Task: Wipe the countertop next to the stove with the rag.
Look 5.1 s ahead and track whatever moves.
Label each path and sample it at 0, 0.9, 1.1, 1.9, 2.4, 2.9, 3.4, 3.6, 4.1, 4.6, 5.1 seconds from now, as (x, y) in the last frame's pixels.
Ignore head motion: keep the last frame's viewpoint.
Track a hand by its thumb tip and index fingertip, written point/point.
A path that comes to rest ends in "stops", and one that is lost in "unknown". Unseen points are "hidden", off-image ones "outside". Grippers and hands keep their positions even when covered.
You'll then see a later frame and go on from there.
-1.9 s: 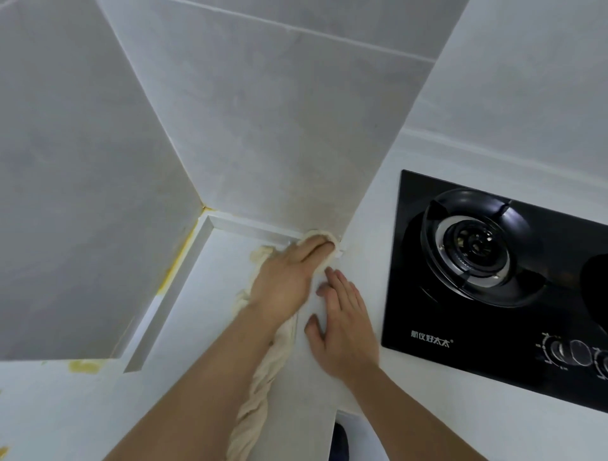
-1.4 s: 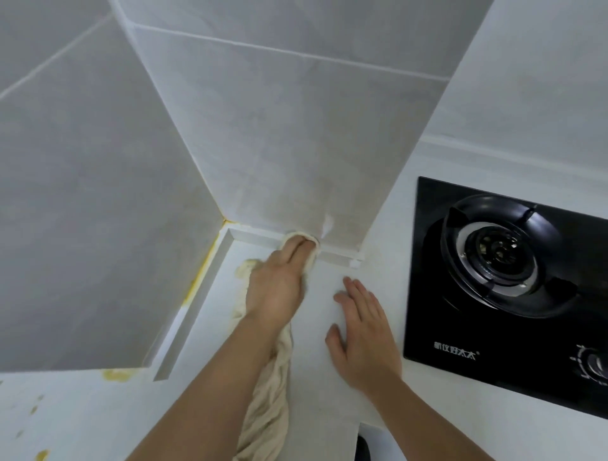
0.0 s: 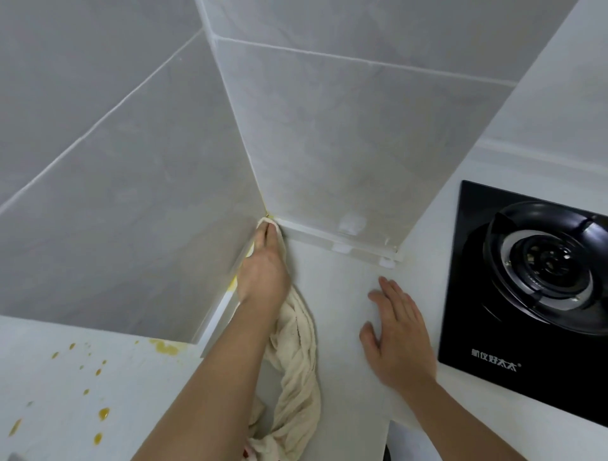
cream rag with red print: (293, 347) (297, 355) (300, 351) (294, 340) (298, 340) (299, 347) (295, 383) (290, 379) (285, 421) (289, 440) (269, 444)
left hand: (264, 265)/(266, 224) (266, 293)/(250, 250) (286, 280)/(252, 235) (287, 260)/(275, 221) (283, 257)/(272, 219) (296, 270)/(291, 224) (318, 306)/(300, 271) (334, 349)/(327, 313) outside/(291, 387) outside/(314, 458) outside
right hand: (369, 326)/(372, 298) (369, 325)/(372, 298) (369, 326)/(372, 297) (369, 326)/(372, 299) (369, 327)/(372, 299) (368, 326)/(371, 298) (369, 327)/(372, 296) (373, 322)/(373, 296) (354, 406)/(351, 362) (356, 400)/(350, 363) (358, 399)/(354, 363)

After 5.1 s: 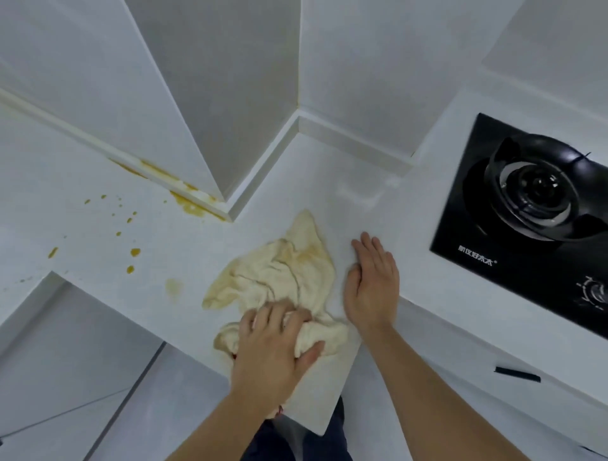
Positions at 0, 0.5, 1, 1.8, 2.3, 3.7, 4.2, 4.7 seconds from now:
cream rag with red print: (280, 290) (284, 216) (306, 184) (241, 280) (113, 227) (149, 226) (168, 244) (132, 206)
left hand: (319, 343)/(305, 323) (315, 223)/(305, 191) (338, 172)/(324, 151) (253, 308)/(249, 273) (104, 239)/(109, 216) (144, 183)/(121, 169) (168, 204)/(147, 189) (85, 137)/(80, 143)
right hand: (359, 267)/(358, 244) (363, 227)/(373, 199) (371, 224)/(373, 199) (284, 258)/(286, 224) (267, 242)/(285, 219) (265, 243)/(282, 215) stops

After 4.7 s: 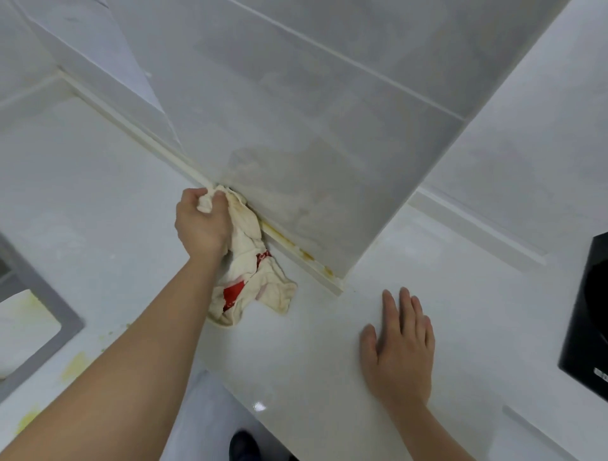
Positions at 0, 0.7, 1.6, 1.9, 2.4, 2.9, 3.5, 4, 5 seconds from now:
cream rag with red print: (242, 261) (279, 275) (289, 323) (247, 260) (277, 283) (218, 242) (279, 291) (431, 419) (234, 300)
left hand: (217, 191)/(208, 193) (256, 223)/(253, 226) (273, 267)/(264, 262) (301, 270)/(290, 240) (333, 318)/(305, 290) (252, 263)/(227, 248) (290, 319)/(275, 295) outside (254, 328)/(254, 303)
right hand: (374, 327)/(391, 296) (373, 326)/(391, 294) (376, 325)/(393, 295) (375, 326)/(393, 295) (374, 326)/(394, 295) (381, 327)/(393, 296) (398, 335)/(411, 304) (503, 391)/(496, 353) (252, 339)/(262, 301)

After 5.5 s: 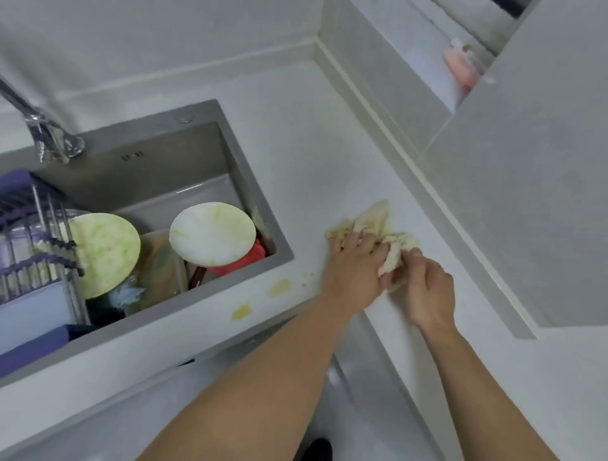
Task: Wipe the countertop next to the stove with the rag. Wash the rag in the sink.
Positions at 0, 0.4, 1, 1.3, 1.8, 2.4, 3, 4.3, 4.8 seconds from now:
cream rag with red print: (372, 242) (251, 282) (265, 269) (344, 236) (294, 150) (360, 163) (235, 242) (70, 148) (83, 140)
chrome faucet handle: (47, 149) (47, 149) (47, 149) (47, 149) (47, 149) (47, 149) (47, 149) (11, 127) outside
left hand: (388, 273)/(380, 253) (274, 310)/(265, 290) (293, 291)/(269, 281) (375, 261)/(361, 239) (321, 149)/(306, 145) (387, 181)/(372, 173) (254, 230)/(235, 238) (69, 175)/(57, 133) (71, 146)/(55, 118)
right hand: (419, 250)/(392, 271) (279, 283)/(291, 322) (303, 267)/(295, 297) (406, 245)/(404, 231) (406, 263)/(409, 237) (405, 263)/(410, 238) (356, 237)/(350, 220) (67, 112)/(90, 110) (104, 124)/(113, 123)

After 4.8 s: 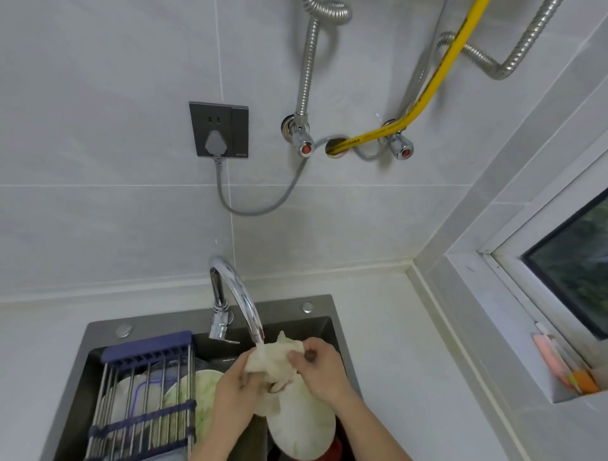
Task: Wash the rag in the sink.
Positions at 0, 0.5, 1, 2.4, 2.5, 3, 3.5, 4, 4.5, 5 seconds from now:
cream rag with red print: (274, 366) (264, 369) (243, 374) (264, 386) (260, 384) (252, 381) (260, 375) (273, 381) (258, 379) (259, 373)
left hand: (262, 365)/(263, 348) (243, 365)/(256, 348) (232, 360)/(261, 372) (249, 360)/(251, 353) (247, 357)/(245, 349) (236, 360)/(255, 371) (248, 341)/(250, 350) (245, 343)/(262, 351) (245, 351)/(245, 348) (258, 339)/(256, 339)
right hand: (288, 353)/(296, 356) (280, 329)/(256, 351) (234, 358)/(248, 353) (278, 340)/(259, 353) (266, 344)/(252, 356) (268, 338)/(267, 348) (263, 344)/(263, 355) (304, 359)/(287, 373) (264, 356)/(268, 348) (255, 346)/(266, 335)

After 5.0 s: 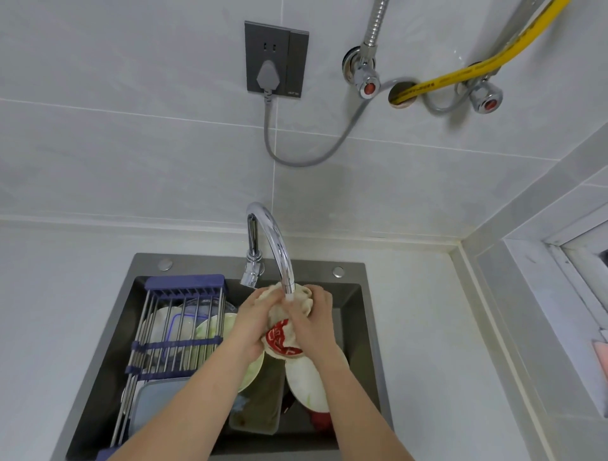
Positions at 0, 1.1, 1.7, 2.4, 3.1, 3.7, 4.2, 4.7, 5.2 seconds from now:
cream rag with red print: (285, 323) (283, 330) (291, 325) (275, 352) (293, 336) (282, 326) (296, 307) (284, 318) (287, 330)
left hand: (287, 291)/(285, 291) (281, 294)/(288, 306) (283, 300)/(287, 301) (274, 285)/(290, 297) (293, 299)/(287, 311) (278, 294)/(271, 300) (278, 286)/(290, 303) (268, 288)/(282, 309) (270, 271)/(276, 291)
right hand: (284, 297)/(295, 289) (290, 301)/(295, 311) (305, 316)/(312, 309) (279, 294)/(287, 297) (312, 299)/(298, 305) (298, 315)/(305, 327) (292, 294)/(298, 300) (276, 297)/(295, 307) (310, 296)/(308, 304)

